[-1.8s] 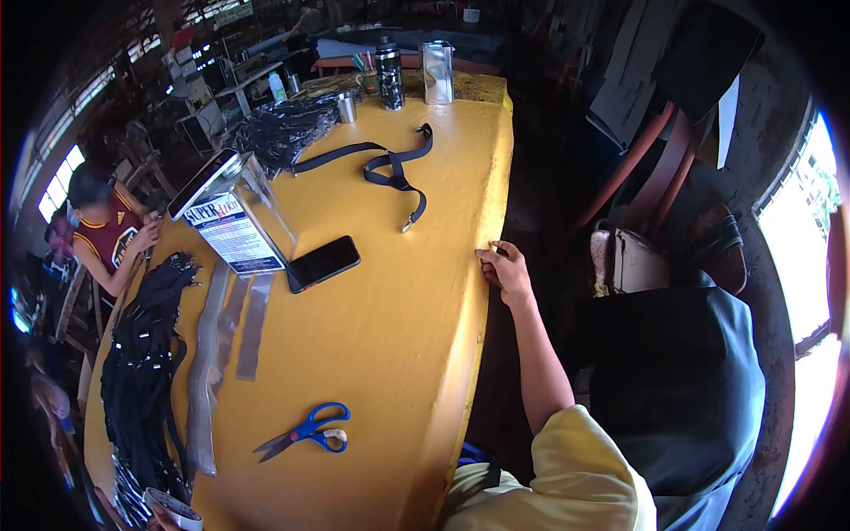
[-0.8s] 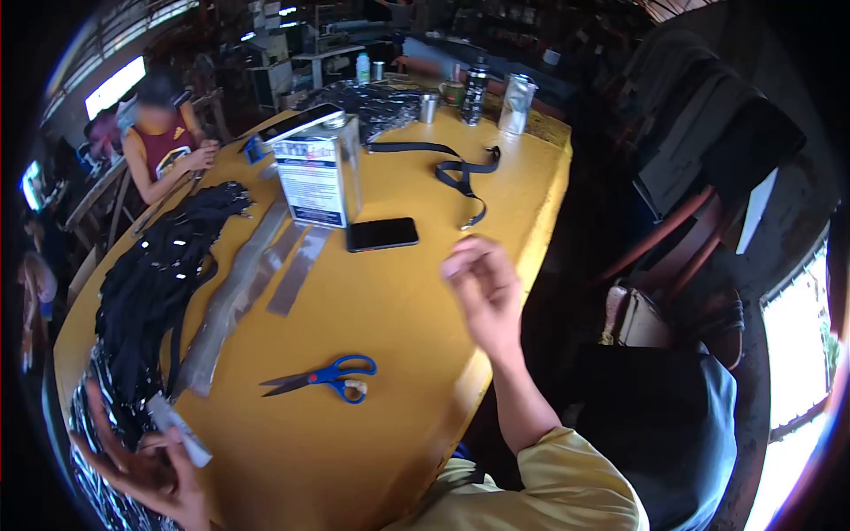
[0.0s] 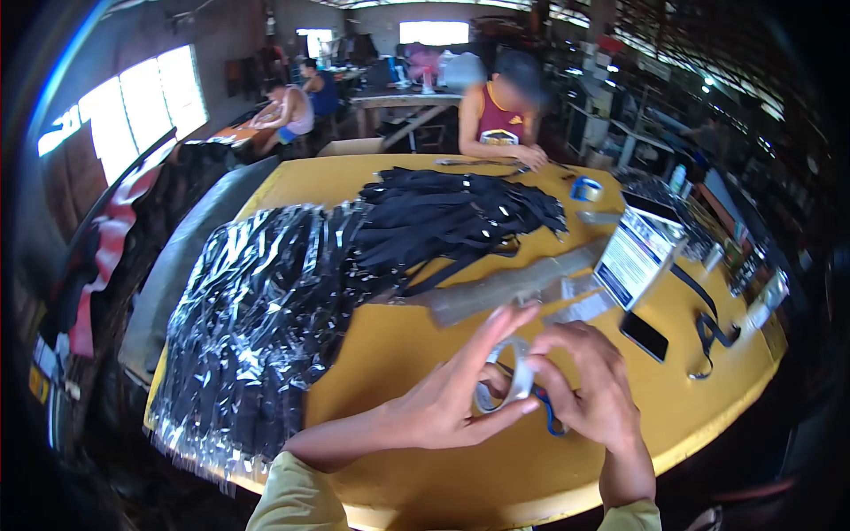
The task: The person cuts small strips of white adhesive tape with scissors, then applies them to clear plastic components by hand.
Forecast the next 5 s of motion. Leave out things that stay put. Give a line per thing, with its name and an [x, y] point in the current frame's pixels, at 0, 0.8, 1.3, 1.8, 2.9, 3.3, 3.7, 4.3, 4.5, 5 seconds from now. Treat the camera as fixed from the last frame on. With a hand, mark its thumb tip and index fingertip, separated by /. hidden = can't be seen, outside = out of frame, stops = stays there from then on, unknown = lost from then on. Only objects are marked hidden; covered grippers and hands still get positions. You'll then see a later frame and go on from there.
roll of white adhesive tape: [505, 376] [505, 348] [505, 378] [518, 392] [511, 371] [511, 374] [513, 379] [514, 382] [513, 382] [508, 377]
blue-handled scissors: [542, 397] [542, 397] [542, 397] [542, 397] [555, 401] [627, 379] [617, 373] [610, 370] [609, 369] [610, 360]
left hand: [528, 399]/[500, 292] [516, 377]/[499, 269] [516, 376]/[512, 286] [520, 382]/[511, 287] [507, 373]/[484, 263] stops
right hand: [535, 363]/[537, 335] [544, 357]/[549, 341] [556, 339]/[563, 276] [565, 323]/[586, 264] [580, 416]/[572, 389] [639, 426]/[639, 374] [634, 423]/[636, 366] [646, 402]/[633, 361] [634, 411]/[635, 360] [633, 397]/[627, 353]

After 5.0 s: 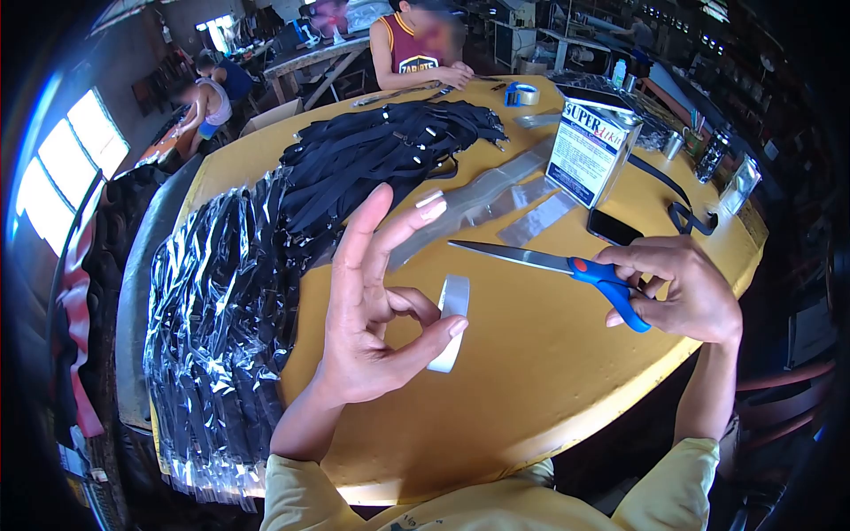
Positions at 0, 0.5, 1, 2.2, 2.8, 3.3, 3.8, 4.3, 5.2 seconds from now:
roll of white adhesive tape: [448, 323] [429, 299] [440, 284] [456, 269] [451, 269] [426, 259] [390, 254] [395, 256] [450, 293]
blue-handled scissors: [580, 269] [509, 328] hidden [513, 334] stops
left hand: [452, 321]/[376, 188] [454, 313]/[380, 228] [457, 302]/[431, 266] [442, 256]/[378, 193] [441, 253]/[368, 192] [397, 235]/[334, 182] [348, 239]/[266, 207] [352, 238]/[273, 206] [458, 314]/[380, 274]
right hand: [618, 310]/[598, 260] [536, 354]/[539, 340] [479, 255]/[496, 203] [698, 337]/[707, 339] [694, 329]/[702, 337] [697, 335]/[700, 343] [702, 343]/[713, 320] [692, 352]/[705, 328] [550, 275]/[551, 220]

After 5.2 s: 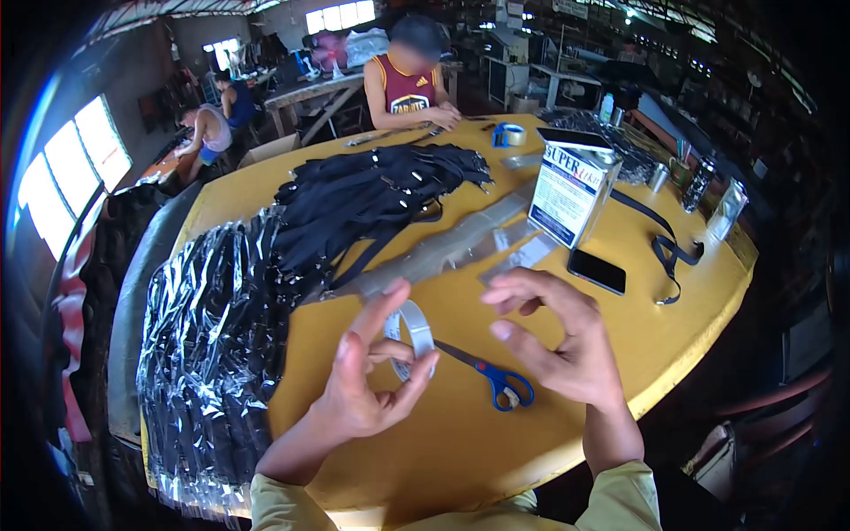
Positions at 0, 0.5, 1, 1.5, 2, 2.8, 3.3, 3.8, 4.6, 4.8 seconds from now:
roll of white adhesive tape: [409, 340] [404, 355] [425, 336] [413, 343] [431, 356] [416, 347] [418, 352] [422, 355] stops
blue-handled scissors: [489, 372] [489, 372] [489, 372] [489, 372] [489, 372] [487, 371] [529, 342] [554, 314] [546, 312] [546, 311]
left hand: [424, 357]/[340, 326] [428, 371]/[334, 341] [439, 363]/[372, 257] [431, 354]/[379, 259] [443, 368]/[390, 260] [430, 362]/[360, 254] [425, 360]/[357, 253] [428, 361]/[363, 253] stops
right hand: [507, 322]/[507, 273] [441, 340]/[414, 299] [452, 301]/[429, 254] [459, 302]/[438, 226] [461, 291]/[444, 196] [506, 392]/[504, 366] [553, 374]/[547, 345] [593, 350]/[573, 305] [599, 339]/[566, 301] [601, 333]/[565, 296]

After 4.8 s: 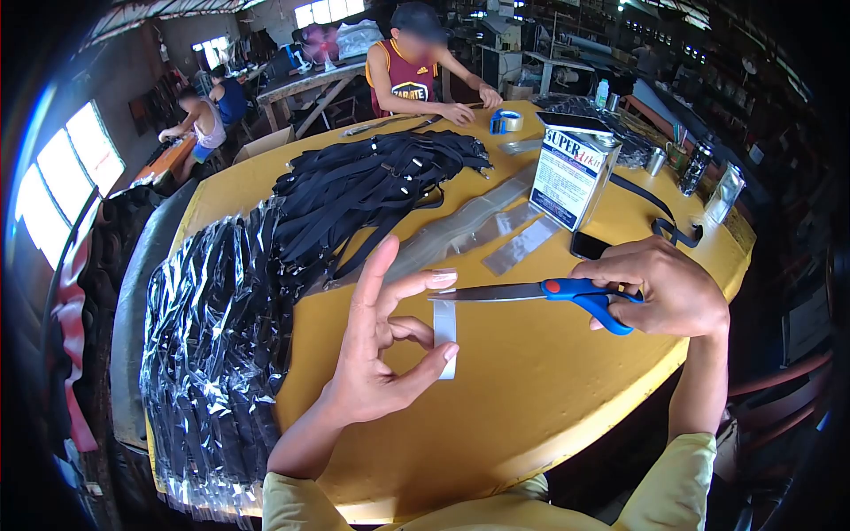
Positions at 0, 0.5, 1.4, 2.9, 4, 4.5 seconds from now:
roll of white adhesive tape: [444, 337] [424, 333] [440, 322] [439, 287] [420, 285] [397, 286]
blue-handled scissors: [558, 289] [513, 314] [492, 342] stops
left hand: [447, 346]/[385, 235] [437, 338]/[337, 234] [453, 341]/[419, 276] [437, 284]/[356, 209] [411, 279]/[321, 207] [366, 279]/[284, 219]
right hand: [613, 309]/[577, 272] [532, 345]/[534, 322] [474, 285]/[487, 234] [680, 346]/[688, 348] [694, 360]/[698, 364] [586, 407]/[591, 398]

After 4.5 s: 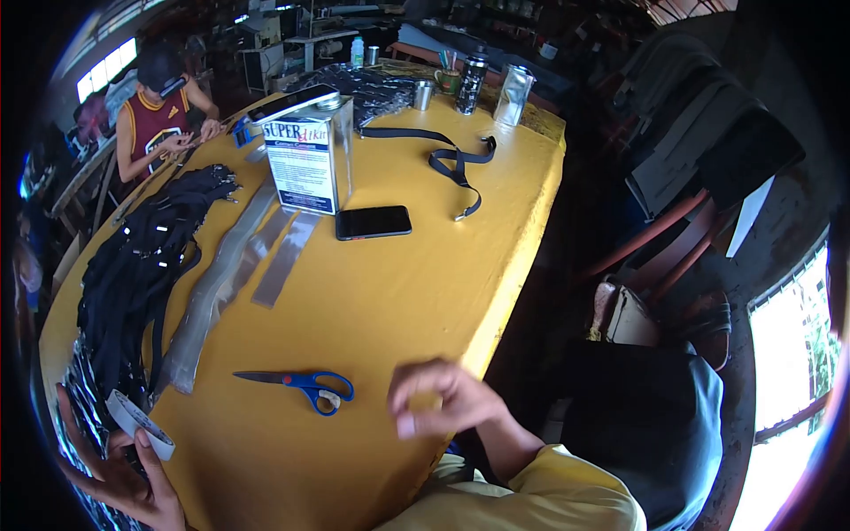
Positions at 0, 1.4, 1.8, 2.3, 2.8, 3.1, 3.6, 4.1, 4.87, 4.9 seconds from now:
roll of white adhesive tape: [139, 425] [114, 441] [106, 445] [100, 449] [104, 444] [106, 443] [111, 440] [102, 455] [112, 487] [113, 487]
right hand: [398, 430]/[398, 417] outside outside outside outside outside outside outside [142, 453]/[100, 416] [137, 446]/[94, 409]

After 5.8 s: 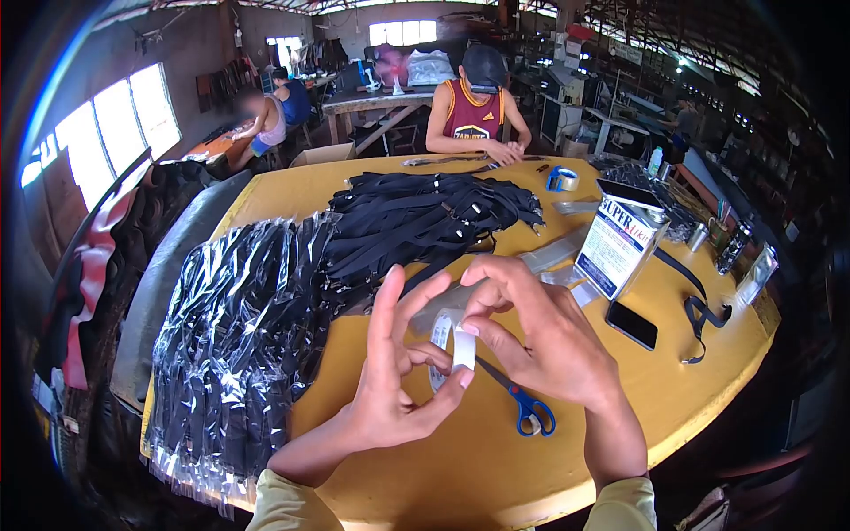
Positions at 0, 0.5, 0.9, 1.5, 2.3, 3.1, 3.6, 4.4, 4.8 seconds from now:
roll of white adhesive tape: [453, 352] [444, 335] [460, 353] [474, 378] [468, 362] [473, 376] stops
blue-handled scissors: [518, 394] [518, 394] [518, 394] [518, 394] [526, 392] [584, 375] [580, 374] [568, 371] [567, 370]
left hand: [464, 373]/[389, 265] [464, 354]/[411, 254] [475, 360]/[438, 268] [481, 376]/[452, 276] [471, 374]/[446, 276] [470, 381]/[438, 271] stops
right hand: [478, 326]/[470, 278] [485, 351]/[486, 329] [491, 313]/[494, 266] [525, 322]/[543, 273] [548, 412]/[545, 391] [605, 422]/[609, 384] [602, 431]/[599, 374] [607, 408]/[592, 372] [594, 412]/[585, 367]

